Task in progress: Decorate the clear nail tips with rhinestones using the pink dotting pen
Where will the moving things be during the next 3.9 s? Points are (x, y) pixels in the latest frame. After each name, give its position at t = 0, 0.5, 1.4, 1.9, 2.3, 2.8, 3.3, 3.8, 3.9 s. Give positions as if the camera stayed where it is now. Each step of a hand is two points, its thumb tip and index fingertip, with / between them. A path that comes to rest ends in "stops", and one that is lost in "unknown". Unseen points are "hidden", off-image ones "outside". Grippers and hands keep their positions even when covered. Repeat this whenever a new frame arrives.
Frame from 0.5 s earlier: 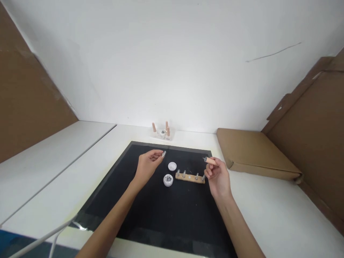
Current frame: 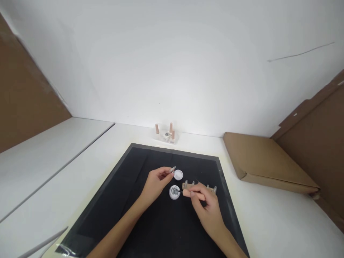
pink-handled nail brush pen: (191, 194) (185, 193) (205, 185) (203, 190) stops
clear nail tip on metal holder: (173, 170) (172, 171) (177, 178) (183, 190) (184, 191) (176, 182) (182, 190) stops
left hand: (174, 174)/(175, 171) (172, 172)/(172, 169) (176, 181)/(178, 178) (181, 191)/(179, 191) (182, 194)/(181, 193) (176, 184)/(174, 181) (181, 192)/(178, 191) stops
right hand: (193, 192)/(188, 195) (185, 194)/(180, 193) (211, 181)/(206, 182) (210, 184)/(202, 187) (208, 183)/(200, 186) (208, 183)/(200, 187) (205, 188)/(198, 185) stops

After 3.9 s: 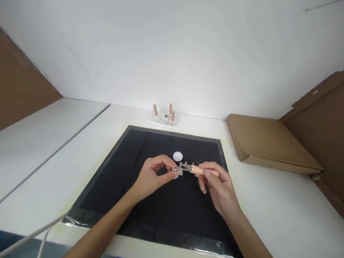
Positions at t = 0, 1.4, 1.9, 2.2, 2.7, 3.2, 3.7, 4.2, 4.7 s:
pink-handled nail brush pen: (200, 171) (189, 174) (187, 175) (186, 175) (186, 176) (196, 171) (201, 169) (198, 170) (197, 170)
clear nail tip on metal holder: (179, 171) (170, 152) (172, 153) (173, 152) (172, 153) (173, 156) (178, 165) stops
left hand: (178, 173)/(175, 171) (172, 158)/(167, 157) (175, 158)/(170, 157) (175, 158)/(170, 157) (174, 158)/(170, 158) (174, 160)/(170, 160) (178, 166)/(177, 162) (178, 166)/(177, 163) (178, 166)/(177, 165)
right hand: (205, 170)/(199, 168) (190, 173)/(185, 174) (187, 176)/(181, 175) (187, 177)/(180, 175) (186, 177)/(179, 175) (196, 168)/(192, 169) (205, 165)/(198, 166) (202, 169)/(195, 169) (201, 171)/(196, 170)

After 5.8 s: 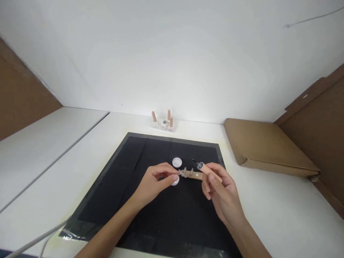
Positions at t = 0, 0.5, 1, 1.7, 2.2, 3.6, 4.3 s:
pink-handled nail brush pen: (208, 171) (207, 172) (205, 180) (208, 179) (208, 179) (202, 176) (203, 183)
clear nail tip on metal holder: (181, 173) (181, 178) (182, 179) (185, 183) (187, 186) (186, 184) (186, 181)
left hand: (178, 176)/(180, 177) (179, 180)/(178, 177) (180, 182)/(178, 181) (184, 188)/(180, 189) (186, 192)/(182, 192) (185, 186)/(181, 188) (180, 180)/(181, 183)
right hand: (210, 172)/(206, 167) (208, 176)/(208, 172) (199, 177)/(205, 173) (206, 176)/(207, 187) (204, 175)/(205, 185) (205, 173)/(206, 181) (202, 181)/(198, 190)

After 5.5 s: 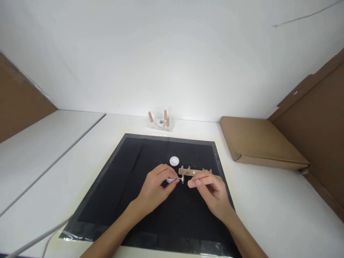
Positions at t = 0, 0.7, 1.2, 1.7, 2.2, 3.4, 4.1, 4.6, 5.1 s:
pink-handled nail brush pen: (198, 183) (196, 177) (185, 179) (182, 180) (182, 180) (195, 170) stops
clear nail tip on metal holder: (182, 179) (168, 161) (167, 160) (167, 159) (167, 159) (171, 162) (175, 172) (175, 170) (175, 168)
left hand: (176, 178)/(178, 182) (165, 165)/(164, 165) (169, 164)/(165, 165) (169, 163)/(165, 164) (169, 164)/(165, 165) (172, 168)/(169, 169) (176, 173)/(172, 173) stops
right hand: (196, 179)/(195, 190) (195, 176)/(188, 178) (185, 178)/(178, 177) (181, 182)/(173, 178) (180, 182)/(173, 179) (202, 162)/(191, 167) (202, 163)/(191, 167) (197, 171)/(188, 169) (199, 171)/(191, 169)

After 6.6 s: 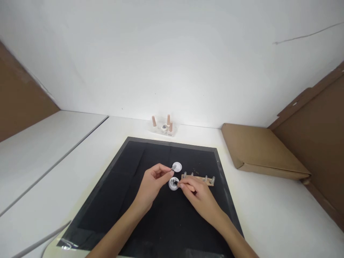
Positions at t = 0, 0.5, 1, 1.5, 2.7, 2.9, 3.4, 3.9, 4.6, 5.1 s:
pink-handled nail brush pen: (184, 186) (183, 188) (188, 186) (186, 187) (196, 183) (201, 182) (205, 187) (208, 182) (207, 191) (209, 185)
clear nail tip on metal holder: (174, 168) (172, 169) (173, 170) (177, 173) (176, 173) (177, 173) (180, 177) (180, 178) (184, 184) (187, 190)
left hand: (176, 173)/(172, 173) (175, 172)/(171, 173) (174, 174)/(171, 174) (178, 177)/(176, 178) (179, 176)/(175, 177) (179, 177)/(176, 178) (180, 179)/(176, 178) (181, 180)/(177, 179) (183, 185)/(180, 185) (185, 191)/(183, 191)
right hand: (182, 183)/(179, 188) (181, 184)/(179, 191) (186, 182)/(182, 188) (184, 184)/(181, 190) (194, 180)/(190, 179) (201, 180)/(197, 179) (206, 192)/(204, 188) (211, 185)/(205, 181) (208, 192)/(203, 196) (209, 185)/(205, 189)

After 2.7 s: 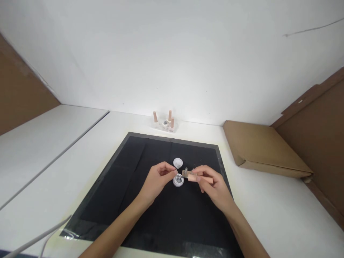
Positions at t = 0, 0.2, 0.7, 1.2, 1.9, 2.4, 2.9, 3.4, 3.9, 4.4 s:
pink-handled nail brush pen: (198, 178) (203, 177) (207, 183) (211, 178) (210, 187) (212, 181) (208, 186) (208, 188) (213, 180) (209, 182)
clear nail tip on metal holder: (177, 168) (178, 169) (181, 172) (182, 173) (186, 180) (189, 185) (189, 184) (189, 184) stops
left hand: (180, 172)/(177, 172) (181, 172)/(177, 173) (182, 174)/(178, 173) (183, 175)/(179, 174) (184, 180)/(182, 180) (186, 186)/(184, 186) (187, 184)/(184, 185) (186, 184)/(184, 184) (186, 185)/(184, 187) (188, 187)/(187, 190)
right hand: (196, 175)/(191, 175) (203, 176)/(199, 174) (208, 188)/(206, 184) (214, 181)/(207, 177) (211, 187)/(206, 192) (212, 181)/(207, 184) (209, 185)/(205, 192) (209, 185)/(206, 194) (214, 179)/(208, 183) (206, 180)/(204, 187)

